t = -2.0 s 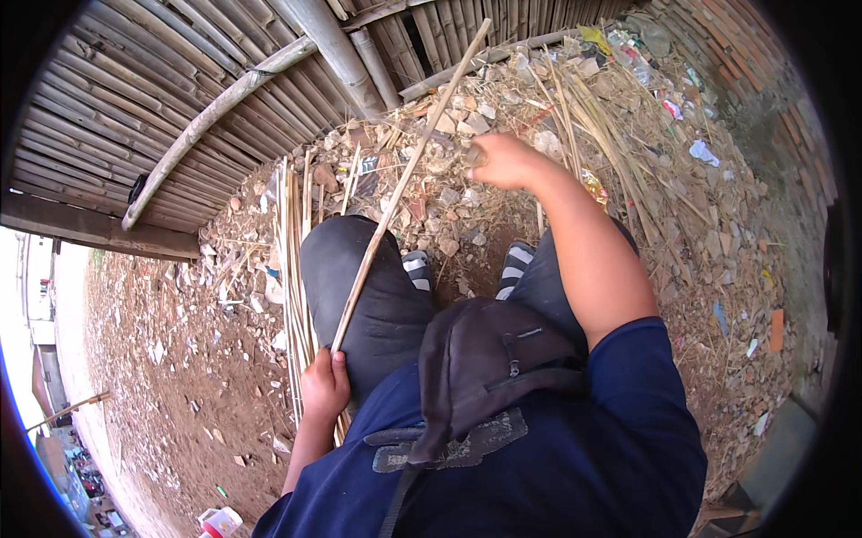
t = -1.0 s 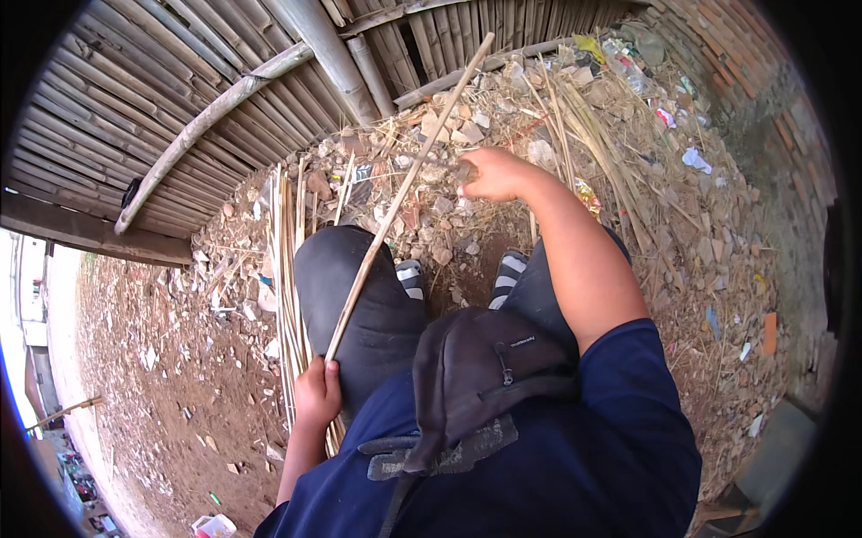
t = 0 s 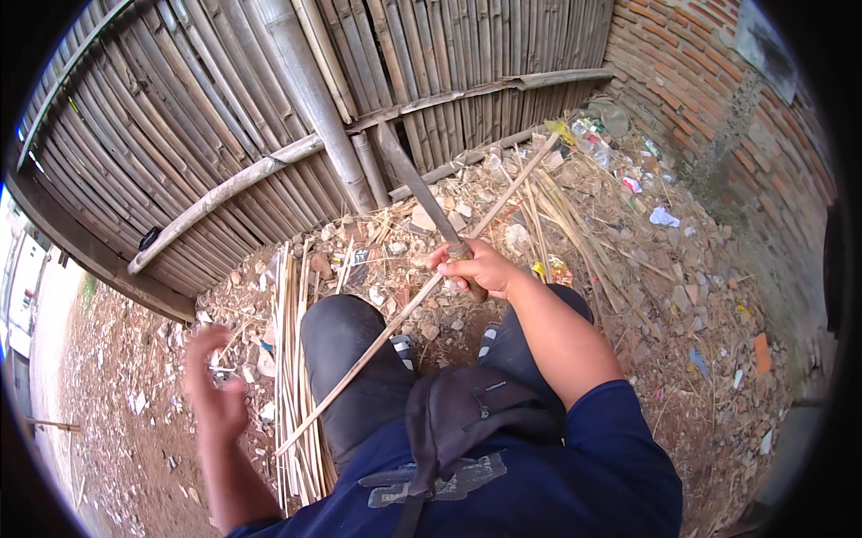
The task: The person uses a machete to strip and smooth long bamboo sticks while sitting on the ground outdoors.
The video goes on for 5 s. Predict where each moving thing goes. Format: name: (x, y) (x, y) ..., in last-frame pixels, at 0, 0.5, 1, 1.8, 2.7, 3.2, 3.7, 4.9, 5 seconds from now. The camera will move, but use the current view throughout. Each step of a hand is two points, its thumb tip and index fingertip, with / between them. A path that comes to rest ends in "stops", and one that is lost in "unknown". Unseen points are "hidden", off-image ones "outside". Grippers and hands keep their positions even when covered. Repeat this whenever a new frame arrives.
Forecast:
long bamboo strip: (418, 299) (414, 301) (413, 306) (413, 301) (415, 300) (414, 301) (411, 303) (371, 276) (369, 284)
machete: (424, 198) (409, 214) (407, 222) (409, 227) (405, 225) (404, 225) (398, 227) (381, 268) (382, 276)
right hand: (437, 268)/(430, 261) (433, 276)/(430, 269) (433, 279)/(431, 272) (430, 281)/(427, 272) (432, 281)/(429, 272) (434, 283)/(430, 274) (427, 283)/(426, 274) (434, 295)/(442, 279) (433, 300)/(440, 284)

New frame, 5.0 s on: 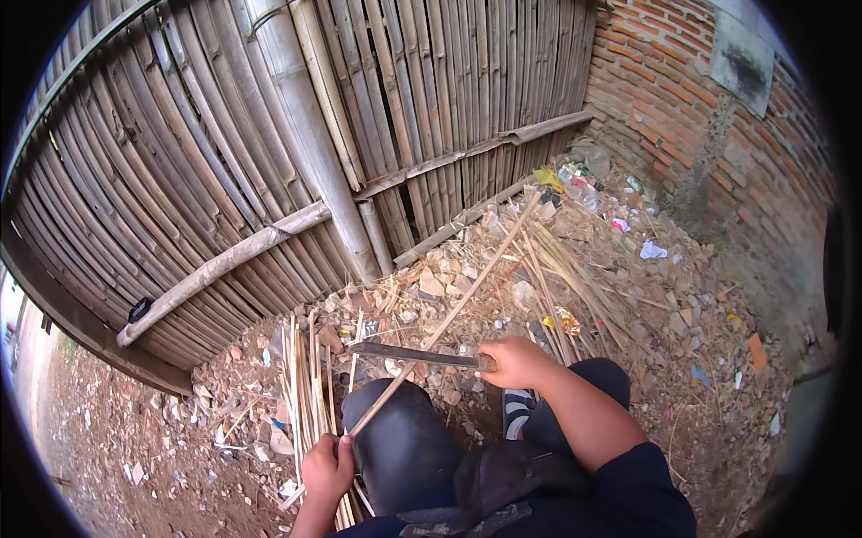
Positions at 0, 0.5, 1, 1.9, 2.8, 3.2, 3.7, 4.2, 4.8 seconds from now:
long bamboo strip: (411, 364) (414, 379) (421, 364) (415, 371) (417, 379) (421, 386) (430, 388) (428, 391) (417, 375)
machete: (424, 356) (402, 361) (422, 344) (427, 362) (419, 365) (424, 366) (432, 371) (426, 370) (444, 326)
left hand: (347, 438)/(339, 448) (360, 460)/(352, 472) (366, 461)/(356, 478) (368, 466)/(359, 484) (370, 472)/(360, 487) (371, 472)/(360, 487) (369, 475)/(358, 491) (364, 473)/(355, 489) (365, 470)/(357, 486)
right hand: (480, 376)/(482, 358) (474, 362)/(461, 345) (481, 363)/(479, 350) (477, 371)/(475, 356) (474, 373)/(475, 355) (478, 370)/(483, 354) (490, 369)/(490, 351) (484, 374)/(483, 357) (488, 352)/(485, 340)

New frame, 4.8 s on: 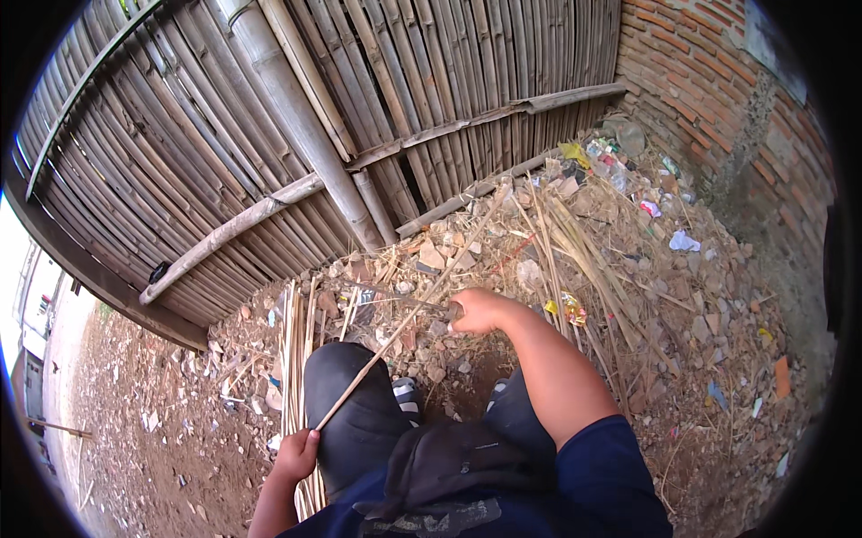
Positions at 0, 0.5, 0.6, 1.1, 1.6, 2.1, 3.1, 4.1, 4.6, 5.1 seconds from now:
machete: (407, 300) (401, 305) (389, 317) (375, 337) (394, 307) (393, 314) (389, 302) (375, 335) (375, 332) (382, 312)
right hand: (451, 332)/(453, 319) (458, 334)/(454, 322) (454, 339)/(449, 329) (447, 345)/(440, 338) (452, 338)/(451, 331) (448, 337)/(450, 326) (449, 328)/(449, 317) (443, 338)/(446, 331) (443, 340)/(443, 332) (447, 330)/(448, 324)

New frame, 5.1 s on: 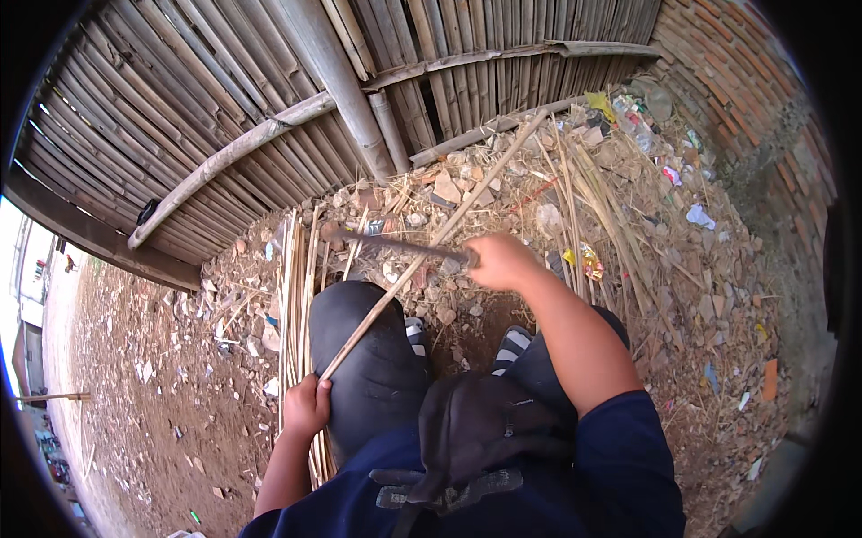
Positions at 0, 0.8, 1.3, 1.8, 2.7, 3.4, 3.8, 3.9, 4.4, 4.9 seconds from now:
long bamboo strip: (396, 288) (392, 295) (386, 288) (397, 297) (397, 301) (408, 302) (412, 306) (409, 307) (391, 299) (397, 308)
machete: (404, 246) (416, 252) (410, 260) (415, 256) (395, 278) (431, 219) (447, 210) (443, 213) (404, 262) (417, 255)
left hand: (326, 381)/(315, 394) (323, 399)/(314, 404) (324, 395)/(318, 405) (323, 395)/(317, 404) (324, 390)/(313, 400) (336, 388)/(313, 380) (319, 414)/(301, 410) (331, 407)/(311, 398) (329, 399)/(320, 408) (328, 397)/(319, 404)
right hand: (475, 271)/(476, 265) (481, 279)/(481, 259) (478, 281)/(482, 264) (480, 283)/(483, 264) (464, 292)/(466, 279) (490, 265)/(492, 245) (494, 261)/(495, 240) (493, 263)/(492, 238) (470, 288)/(477, 270) (484, 279)/(489, 267)

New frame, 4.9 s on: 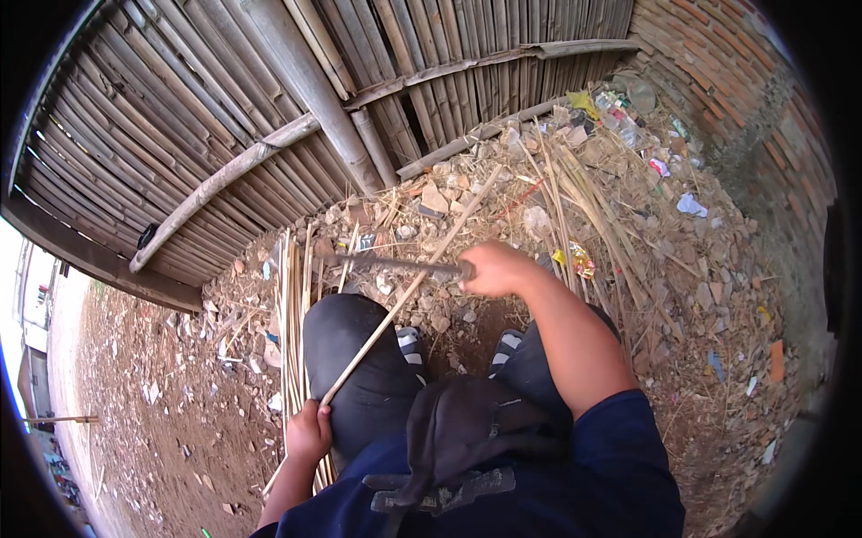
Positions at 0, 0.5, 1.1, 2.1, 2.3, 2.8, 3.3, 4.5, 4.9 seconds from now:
machete: (404, 265) (426, 218) (430, 219) (444, 206) (409, 261) (407, 254) (439, 199) (414, 250) (411, 250)
right hand: (470, 284)/(475, 273) (480, 265)/(484, 255) (482, 264)/(483, 252) (488, 250)/(490, 243) (477, 275)/(480, 262) (476, 270)/(481, 259) (488, 248)/(493, 232) (472, 278)/(476, 258) (470, 280)/(473, 260)

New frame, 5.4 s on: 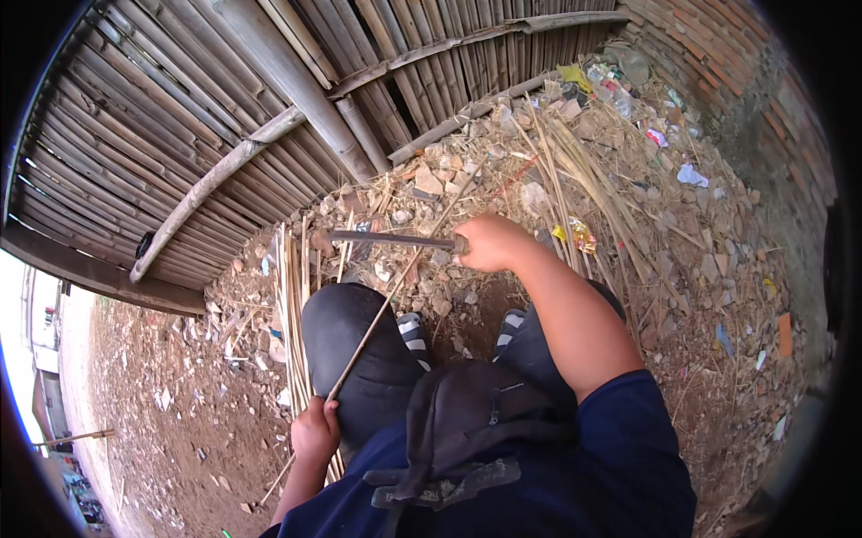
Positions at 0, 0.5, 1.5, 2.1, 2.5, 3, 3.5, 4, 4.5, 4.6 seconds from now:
machete: (400, 239) (404, 234) (401, 245) (463, 194) (416, 230) (474, 145) (401, 231) (404, 230) (422, 216) (434, 195)
right hand: (465, 255)/(474, 242) (474, 251)/(480, 238) (480, 248)/(475, 239) (497, 231)/(502, 225) (493, 242)/(493, 229) (501, 203)/(514, 191) (470, 250)/(470, 232) (469, 255)/(470, 235) (477, 245)/(482, 232) (483, 235)/(487, 223)

